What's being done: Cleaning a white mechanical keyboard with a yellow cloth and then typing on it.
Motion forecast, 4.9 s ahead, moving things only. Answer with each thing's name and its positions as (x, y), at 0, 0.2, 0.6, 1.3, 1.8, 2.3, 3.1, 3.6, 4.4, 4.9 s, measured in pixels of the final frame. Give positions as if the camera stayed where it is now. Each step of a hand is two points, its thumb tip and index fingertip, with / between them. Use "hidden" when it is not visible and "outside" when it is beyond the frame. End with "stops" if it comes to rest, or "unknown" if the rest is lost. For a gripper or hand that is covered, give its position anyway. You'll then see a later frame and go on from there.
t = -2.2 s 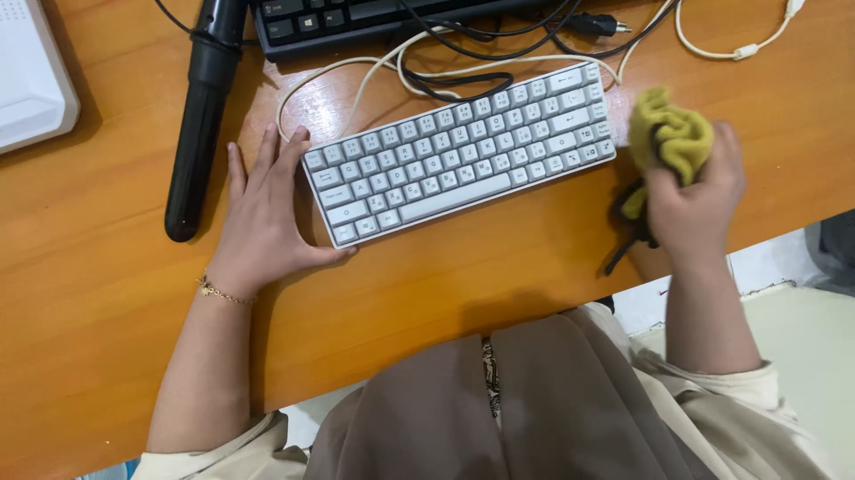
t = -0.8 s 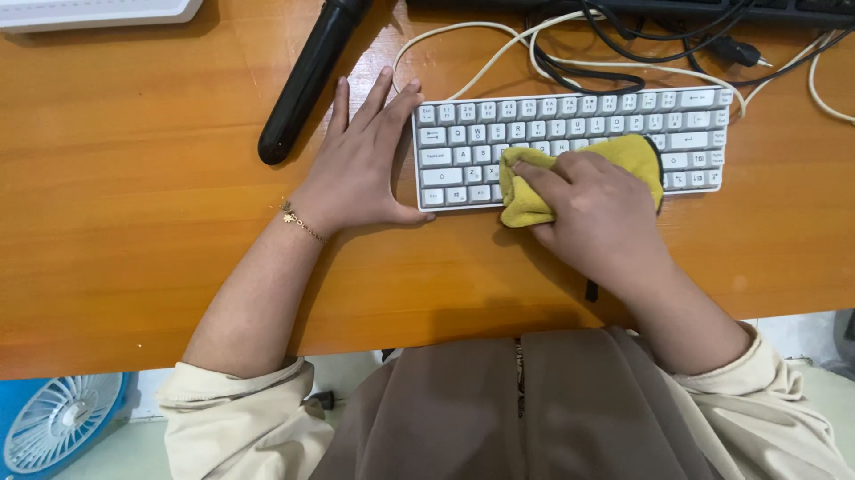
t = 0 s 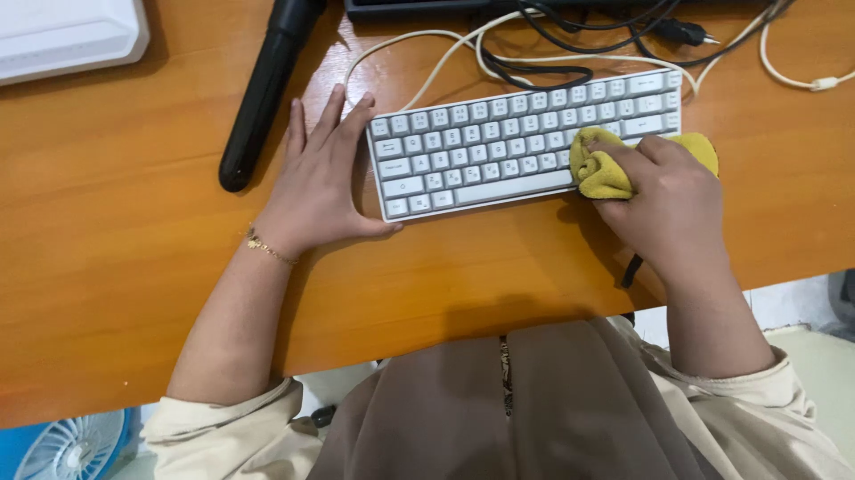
yellow cloth with dark trim: (631, 163) (658, 160) (692, 152) (785, 151) (785, 151) (747, 166) (741, 148) (738, 148) (721, 139) (702, 171)
left hand: (397, 230)/(370, 106) (400, 226)/(375, 103) (402, 222)/(379, 97) (409, 214)/(381, 90) (406, 209)/(381, 88) (404, 210)/(367, 98) (403, 214)/(372, 100) (404, 211)/(375, 96) (402, 210)/(376, 90) (380, 202)/(353, 77)
right hand: (603, 185)/(602, 154) (633, 185)/(632, 148) (679, 172)/(689, 141) (718, 171)/(718, 146) (725, 157)/(716, 132) (727, 170)/(771, 117) (686, 165)/(693, 125) (675, 170)/(694, 130) (667, 163)/(680, 120) (670, 168)/(698, 107)

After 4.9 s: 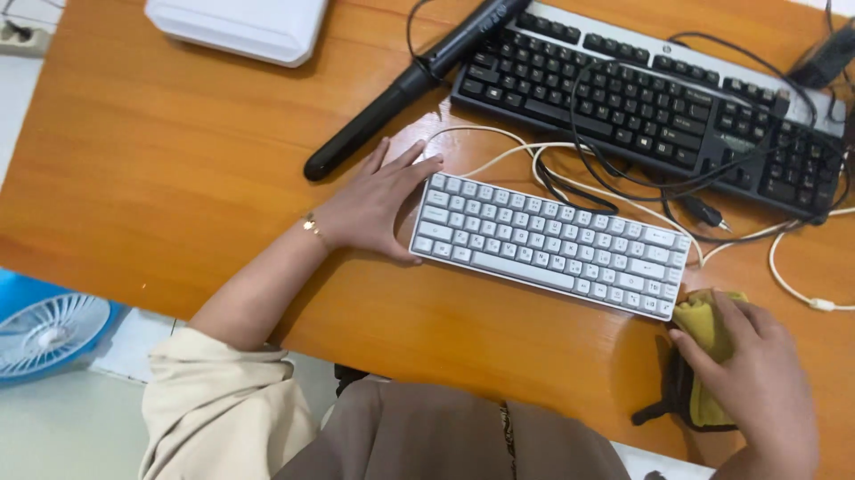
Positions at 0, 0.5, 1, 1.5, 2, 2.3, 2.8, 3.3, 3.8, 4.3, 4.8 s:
yellow cloth with dark trim: (708, 349) (735, 366) stops
left hand: (419, 263)/(440, 161) (411, 197)/(411, 168) (415, 219)/(418, 207) (487, 283)/(490, 255) (461, 232)/(444, 200) (425, 208)/(421, 184) (412, 213)/(413, 194) (417, 215)/(416, 198) (428, 228)/(435, 203) (446, 228)/(443, 201) (447, 229)/(443, 203)
right hand: (680, 335)/(718, 292) (680, 269)/(672, 251) (680, 287)/(674, 268) (581, 304)/(572, 285) (586, 299)/(582, 279) (602, 295)/(603, 271) (657, 266)/(656, 248) (666, 273)/(662, 252) (645, 271)/(637, 243) (640, 274)/(635, 245) (624, 279)/(615, 251)

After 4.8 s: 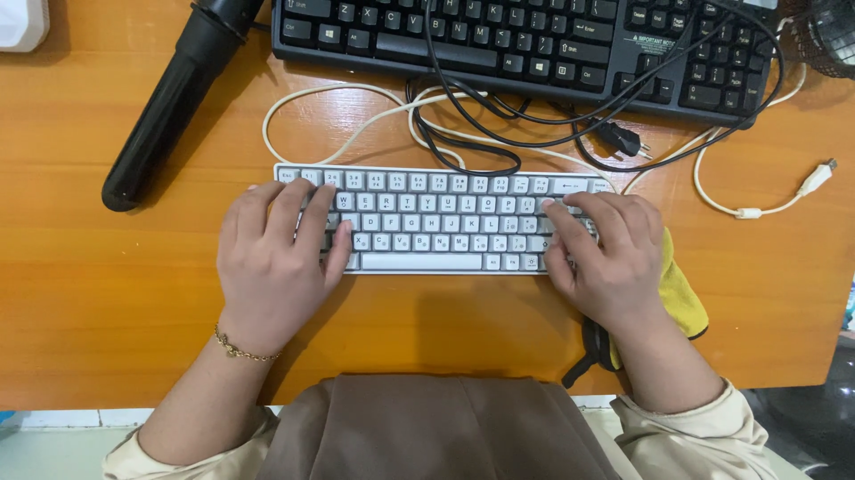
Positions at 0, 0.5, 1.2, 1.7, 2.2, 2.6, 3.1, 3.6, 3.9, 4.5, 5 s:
left hand: (341, 220)/(325, 189) (340, 218)/(325, 186) (346, 222)/(327, 189) (356, 231)/(338, 203) (356, 227)/(340, 204) stops

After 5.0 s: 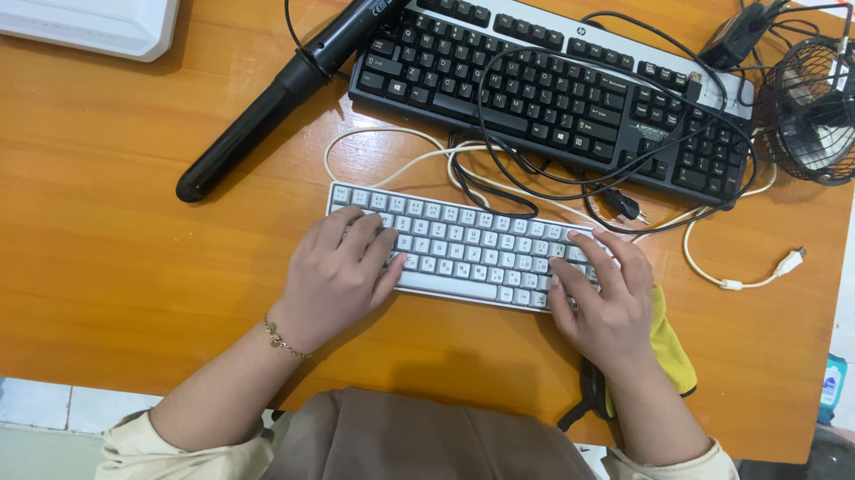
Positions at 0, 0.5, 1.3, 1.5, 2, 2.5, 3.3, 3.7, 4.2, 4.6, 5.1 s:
left hand: (400, 254)/(388, 235) (398, 255)/(385, 233) (399, 257)/(384, 233) (399, 257)/(384, 233) (398, 256)/(386, 232) (399, 256)/(385, 232) (399, 257)/(384, 237) (400, 257)/(385, 239) (399, 255)/(383, 241) (403, 263)/(388, 251) (407, 270)/(393, 258)

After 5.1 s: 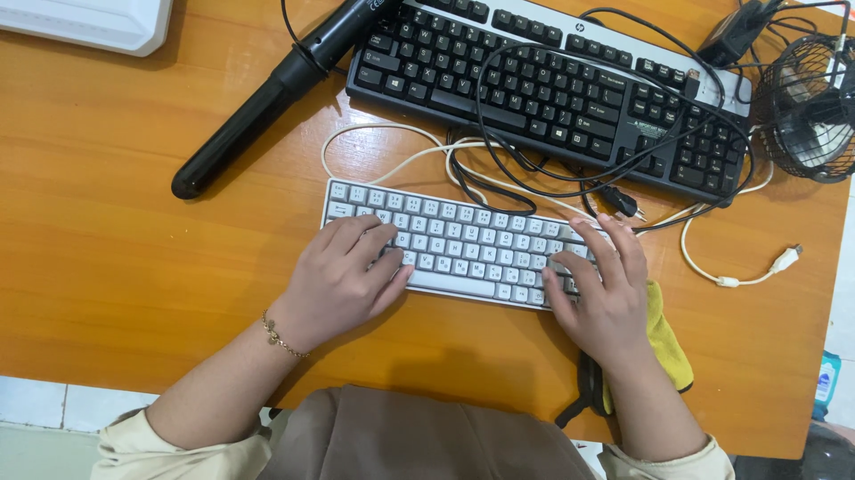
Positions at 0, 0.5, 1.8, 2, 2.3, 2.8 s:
left hand: (407, 268)/(392, 256) (407, 269)/(393, 255) (438, 304)/(444, 245) (432, 298)/(443, 245) (432, 300)/(444, 245) (435, 289)/(423, 210)
right hand: (550, 269)/(559, 258) (539, 275)/(552, 257) (506, 308)/(511, 254) (504, 304)/(517, 242) (504, 304)/(525, 235) (504, 304)/(525, 233)

